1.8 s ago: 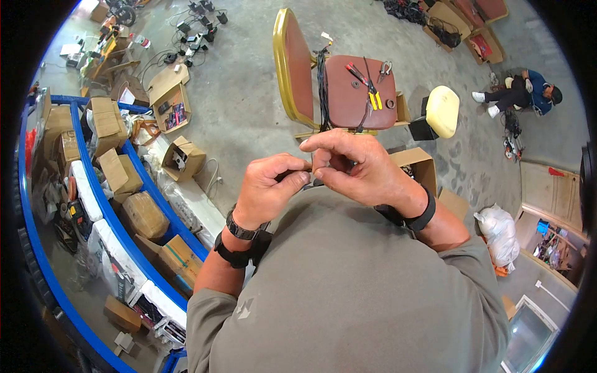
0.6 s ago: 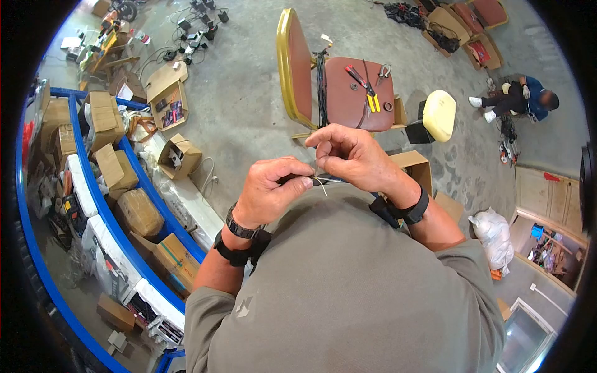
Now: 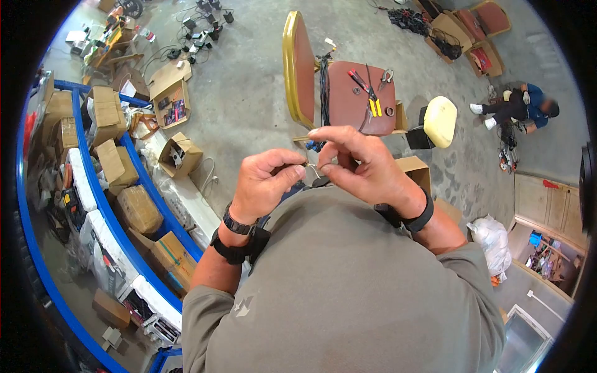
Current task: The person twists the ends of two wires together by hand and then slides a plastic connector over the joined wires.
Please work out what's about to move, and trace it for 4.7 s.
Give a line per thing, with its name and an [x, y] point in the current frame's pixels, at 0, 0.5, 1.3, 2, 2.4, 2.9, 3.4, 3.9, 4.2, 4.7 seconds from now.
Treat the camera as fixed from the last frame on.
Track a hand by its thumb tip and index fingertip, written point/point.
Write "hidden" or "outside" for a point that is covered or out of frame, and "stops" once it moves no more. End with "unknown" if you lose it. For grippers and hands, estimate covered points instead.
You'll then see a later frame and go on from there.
left hand: [299, 170]/[303, 162] [302, 175]/[306, 170] [298, 174]/[302, 166] [300, 173]/[305, 169] [295, 164]/[300, 158] [293, 166]/[297, 160] [300, 179]/[304, 174] [301, 179]/[304, 175] [297, 175]/[301, 170] [294, 170]/[297, 164]
right hand: [331, 169]/[315, 136] [331, 156]/[319, 127] [325, 156]/[313, 124] [320, 153]/[308, 123] [324, 158]/[308, 128] [324, 159]/[305, 128] [321, 154]/[304, 127] [320, 168]/[301, 145] [320, 165]/[302, 140] [319, 165]/[299, 136]

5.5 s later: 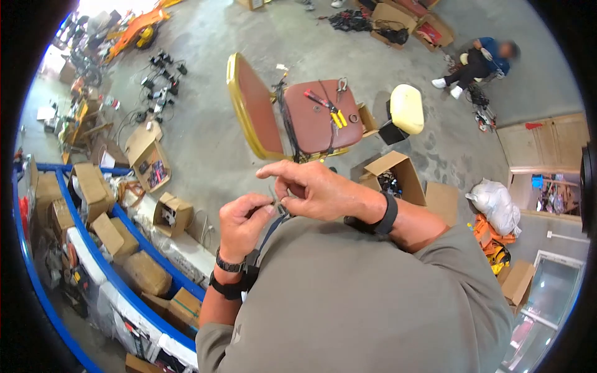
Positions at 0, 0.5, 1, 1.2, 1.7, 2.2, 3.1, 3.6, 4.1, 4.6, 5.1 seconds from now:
thin cable with stripped wire ends: [277, 203] [282, 202] [284, 201] [289, 207] [289, 213] [288, 216] [276, 213] [264, 201] [280, 200] [342, 151] [432, 129]
left hand: [268, 209]/[270, 202] [274, 208]/[276, 203] [275, 209]/[277, 205] [279, 212]/[282, 209] [281, 217]/[285, 212] [281, 221]/[283, 215] [271, 220]/[272, 214] [261, 206]/[263, 199] [276, 205]/[277, 200] [332, 160]/[334, 154] [423, 136]/[425, 134]
right hand: [287, 200]/[261, 174] [295, 201]/[270, 176] [296, 201]/[275, 179] [295, 194]/[274, 174] [295, 201]/[273, 180] [294, 205]/[272, 184] [287, 205]/[271, 189] [275, 206]/[254, 187] [290, 187]/[271, 163] [356, 157]/[349, 130] [437, 124]/[436, 101]

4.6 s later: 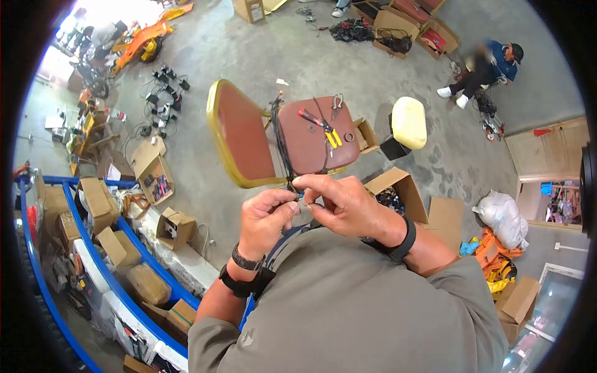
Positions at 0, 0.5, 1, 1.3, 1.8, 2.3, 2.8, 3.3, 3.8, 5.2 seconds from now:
thin cable with stripped wire ends: [299, 199] [414, 162] [419, 156] [405, 142] [399, 144] [400, 148] [401, 150] [395, 155] [381, 156] [377, 110]
left hand: [293, 205]/[295, 198] [404, 170]/[406, 168] [409, 163]/[410, 160] [394, 148]/[396, 144] [387, 151]/[390, 148] [390, 154]/[392, 152] [392, 156]/[394, 154] [390, 158]/[392, 155] [375, 159]/[376, 157] [376, 112]/[377, 111]
right hand: [314, 205]/[299, 182] [421, 156]/[419, 129] [425, 146]/[426, 121] [414, 149]/[418, 123] [410, 152]/[414, 124] [415, 151]/[415, 125] [417, 151]/[416, 123] [421, 144]/[417, 127] [438, 133]/[436, 125] [421, 95]/[417, 92]

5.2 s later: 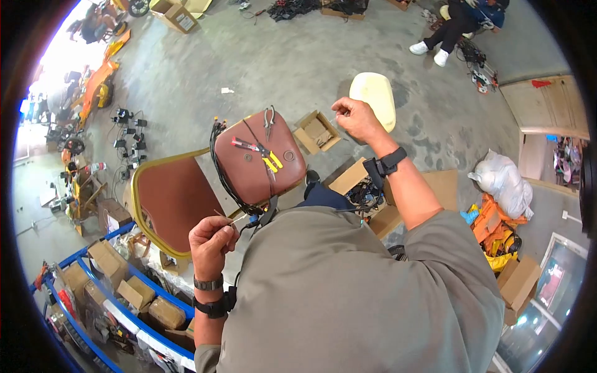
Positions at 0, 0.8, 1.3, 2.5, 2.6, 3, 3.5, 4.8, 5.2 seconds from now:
thin cable with stripped wire ends: [230, 222] [259, 216] [212, 253] [286, 330] [297, 329] [322, 331] [329, 333] [282, 307] [290, 322]
left hand: [228, 227]/[230, 225] [254, 224]/[257, 219] [211, 260]/[216, 257] [282, 333]/[285, 331] [294, 332]/[296, 330] [316, 329]/[321, 324] [323, 329]/[328, 326] [284, 313]/[277, 307] [290, 323]/[284, 320]
right hand: [339, 115]/[335, 109] [340, 108]/[337, 104] [294, 160]/[292, 154] [302, 343]/[296, 341] [321, 336]/[314, 332] [333, 331]/[327, 337] [340, 335]/[336, 339] [307, 322]/[305, 308] [304, 323]/[298, 313]

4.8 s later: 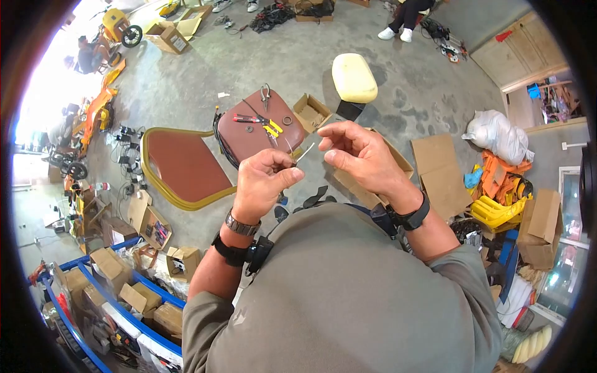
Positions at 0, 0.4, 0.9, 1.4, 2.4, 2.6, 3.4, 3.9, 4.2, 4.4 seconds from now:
thin cable with stripped wire ends: [296, 162] [308, 175] [314, 190] [317, 196] [315, 200] [314, 202] [310, 192] [311, 176] [320, 170] [321, 170]
left hand: [298, 172]/[290, 166] [309, 188]/[300, 183] [315, 202]/[307, 195] [317, 205]/[308, 199] [315, 209]/[306, 203] [316, 211]/[307, 205] [311, 203]/[310, 199] [314, 183]/[315, 186] [318, 176]/[321, 181] [319, 177]/[320, 181]
right hand: [327, 156]/[320, 134] [324, 161]/[314, 144] [326, 172]/[316, 157] [326, 174]/[315, 164] [324, 179]/[312, 167] [325, 181]/[312, 169] [329, 180]/[316, 164] [331, 167]/[322, 154] [332, 163]/[324, 153] [335, 161]/[324, 151]

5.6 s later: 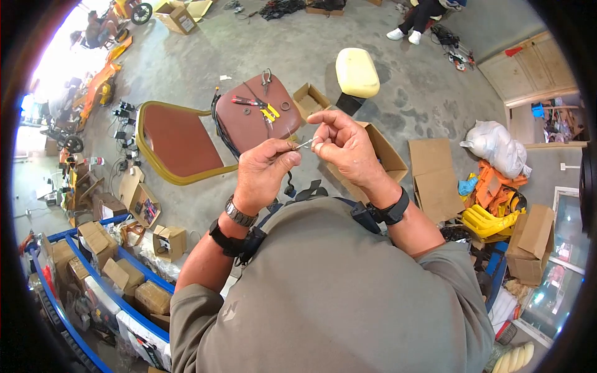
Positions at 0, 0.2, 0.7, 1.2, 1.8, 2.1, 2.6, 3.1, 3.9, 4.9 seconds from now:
thin cable with stripped wire ends: [297, 147] [298, 154] [306, 172] [294, 157] [307, 171] [309, 175] [309, 173] [307, 167] [311, 178] [306, 170]
left hand: [294, 154]/[296, 153] [297, 161]/[299, 162] [302, 181]/[301, 180] [292, 166]/[291, 161] [303, 181]/[302, 175] [304, 183]/[303, 179] [304, 181]/[302, 176] [305, 178]/[304, 170] [305, 185]/[309, 184] [303, 179]/[303, 171]
right hand: [316, 145]/[309, 121] [318, 146]/[310, 120] [328, 159]/[310, 134] [319, 160]/[310, 135] [320, 156]/[311, 130] [315, 160]/[306, 134] [314, 156]/[305, 136] [316, 152]/[307, 133] [322, 158]/[312, 142] [323, 163]/[316, 131]

